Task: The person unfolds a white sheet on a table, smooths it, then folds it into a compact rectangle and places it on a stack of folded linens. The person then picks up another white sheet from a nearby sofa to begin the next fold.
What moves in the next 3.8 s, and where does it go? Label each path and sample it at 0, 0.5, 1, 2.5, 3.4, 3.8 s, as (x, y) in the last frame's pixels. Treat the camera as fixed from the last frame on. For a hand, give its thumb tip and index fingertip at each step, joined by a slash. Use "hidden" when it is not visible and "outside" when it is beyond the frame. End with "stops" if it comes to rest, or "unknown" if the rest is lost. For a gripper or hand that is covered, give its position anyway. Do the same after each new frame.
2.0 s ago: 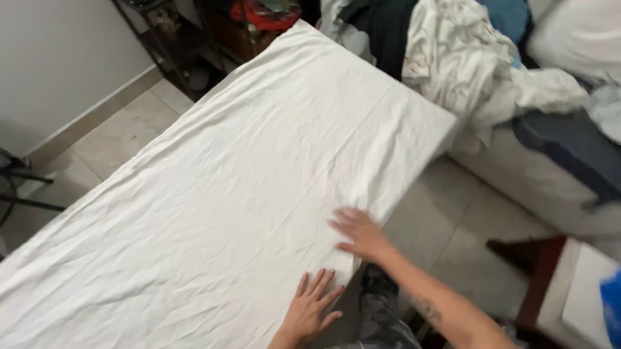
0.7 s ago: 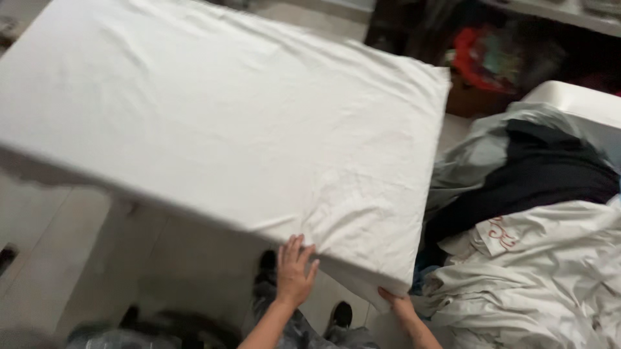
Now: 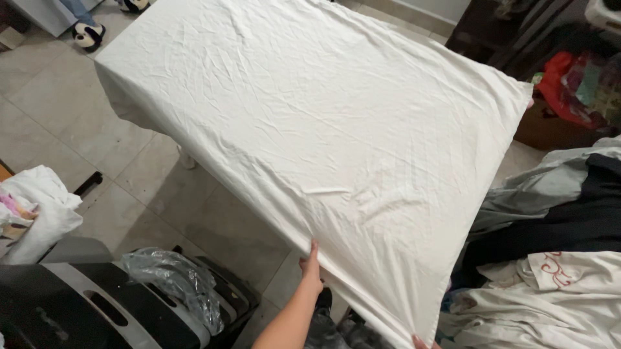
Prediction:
white sheet: (315, 141) (323, 147) (322, 135) (364, 112) (404, 103) (401, 95)
left hand: (314, 243)/(305, 257) (280, 235)/(285, 233) (240, 196)/(248, 193) (386, 52)/(387, 53) (447, 103)/(450, 85) (457, 101)/(457, 84)
right hand: (394, 303)/(406, 305) (423, 308)/(422, 313) (439, 295)/(426, 296) (559, 151)/(553, 143) (495, 126)/(510, 111) (474, 156)/(488, 141)

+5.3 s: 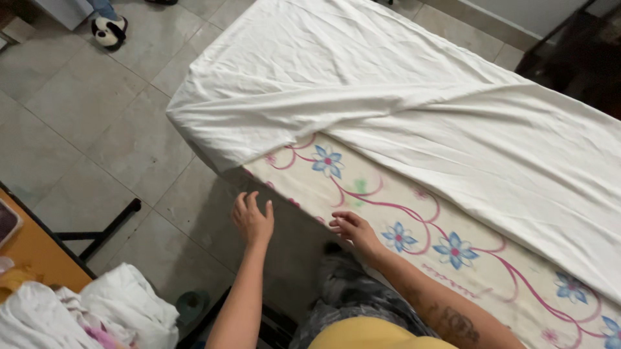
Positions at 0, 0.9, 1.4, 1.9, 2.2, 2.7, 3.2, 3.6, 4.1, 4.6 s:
white sheet: (408, 121) (329, 51) (345, 32) (336, 47) (347, 58) (366, 44) (374, 43) (370, 29) (372, 41) (361, 48)
left hand: (268, 203)/(254, 192) (177, 101)/(178, 105) (231, 10)/(233, 21) (262, 8)/(263, 15) outside outside outside outside outside outside/(327, 10)
right hand: (339, 219)/(333, 215) (279, 114)/(276, 117) (266, 122)/(269, 126) (198, 79)/(216, 74) (214, 74)/(224, 80) (264, 77)/(264, 89) (268, 77)/(264, 84) (260, 79)/(260, 82) (255, 72)/(253, 78) (255, 61)/(256, 74)

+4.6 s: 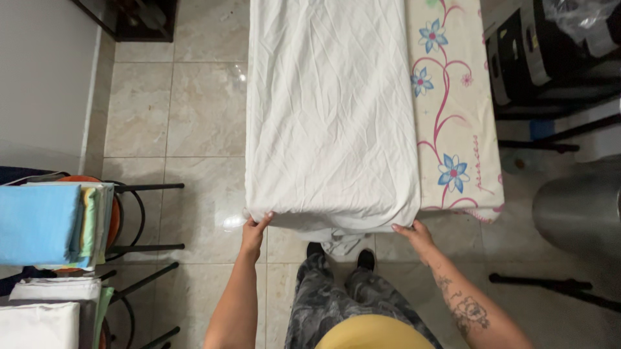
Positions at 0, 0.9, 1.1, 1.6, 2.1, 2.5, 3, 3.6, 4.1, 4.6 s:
white sheet: (332, 111) (335, 179) (338, 199) (334, 254) (334, 329) outside outside outside outside outside
left hand: (270, 215)/(269, 212) (278, 290)/(276, 288) (268, 300)/(270, 300) outside outside outside outside outside outside outside
right hand: (394, 227)/(397, 223) (397, 301)/(396, 286) (408, 323)/(403, 312) outside outside outside outside outside outside outside

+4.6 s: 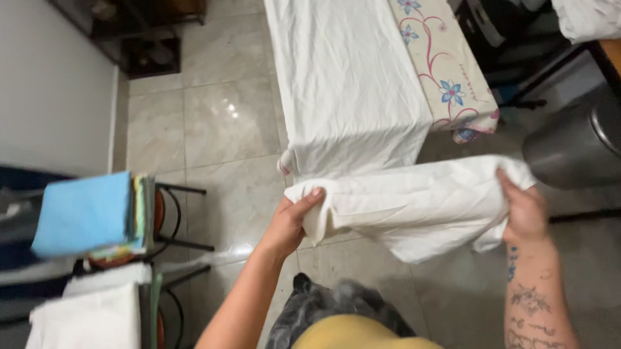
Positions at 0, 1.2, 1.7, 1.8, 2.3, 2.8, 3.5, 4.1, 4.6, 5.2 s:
white sheet: (359, 126) outside outside outside outside outside outside outside outside outside
left hand: (317, 187)/(325, 183) outside outside outside outside outside outside outside outside outside
right hand: (502, 174)/(494, 163) outside outside outside outside outside outside outside outside outside

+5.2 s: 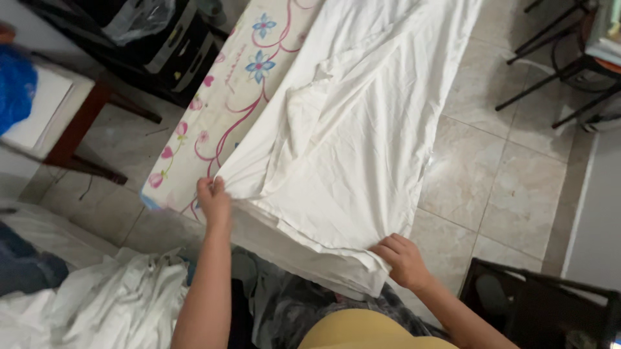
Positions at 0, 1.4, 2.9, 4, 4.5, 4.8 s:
white sheet: (349, 150) (414, 186) (426, 167) (434, 177) (437, 186) (451, 132)
left hand: (218, 179)/(215, 180) (403, 332)/(405, 327) (308, 220)/(292, 208) (312, 231)/(309, 224) (296, 246)/(302, 242) (326, 134)/(339, 133)
right hand: (380, 261)/(372, 249) (455, 306)/(440, 294) (445, 300)/(456, 281) (484, 325)/(476, 303) outside/(504, 321) (522, 205)/(534, 192)

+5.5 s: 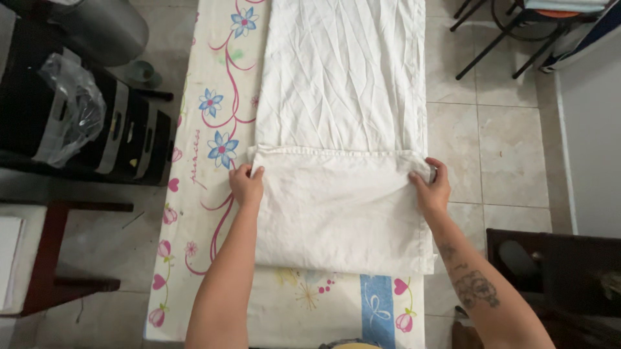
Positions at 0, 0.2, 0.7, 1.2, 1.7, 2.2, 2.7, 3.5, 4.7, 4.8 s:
white sheet: (342, 141) (342, 142) (342, 146) (342, 146) (342, 146) (339, 163) (346, 219) (333, 145) (342, 162) (342, 162)
left hand: (262, 167)/(252, 169) (255, 166)/(251, 170) (355, 194)/(349, 169) (335, 212)/(322, 188) (287, 278)/(281, 248) (250, 274)/(257, 267) outside (261, 174)/(251, 169) (338, 194)/(329, 169) (304, 188)/(292, 165)
right hand: (412, 175)/(429, 163) (422, 174)/(432, 166) (354, 201)/(364, 171) (363, 229)/(373, 202) (407, 282)/(398, 251) (438, 279)/(437, 282) outside/(458, 337) (404, 181)/(415, 172) (372, 191)/(385, 164) (387, 189)/(404, 164)

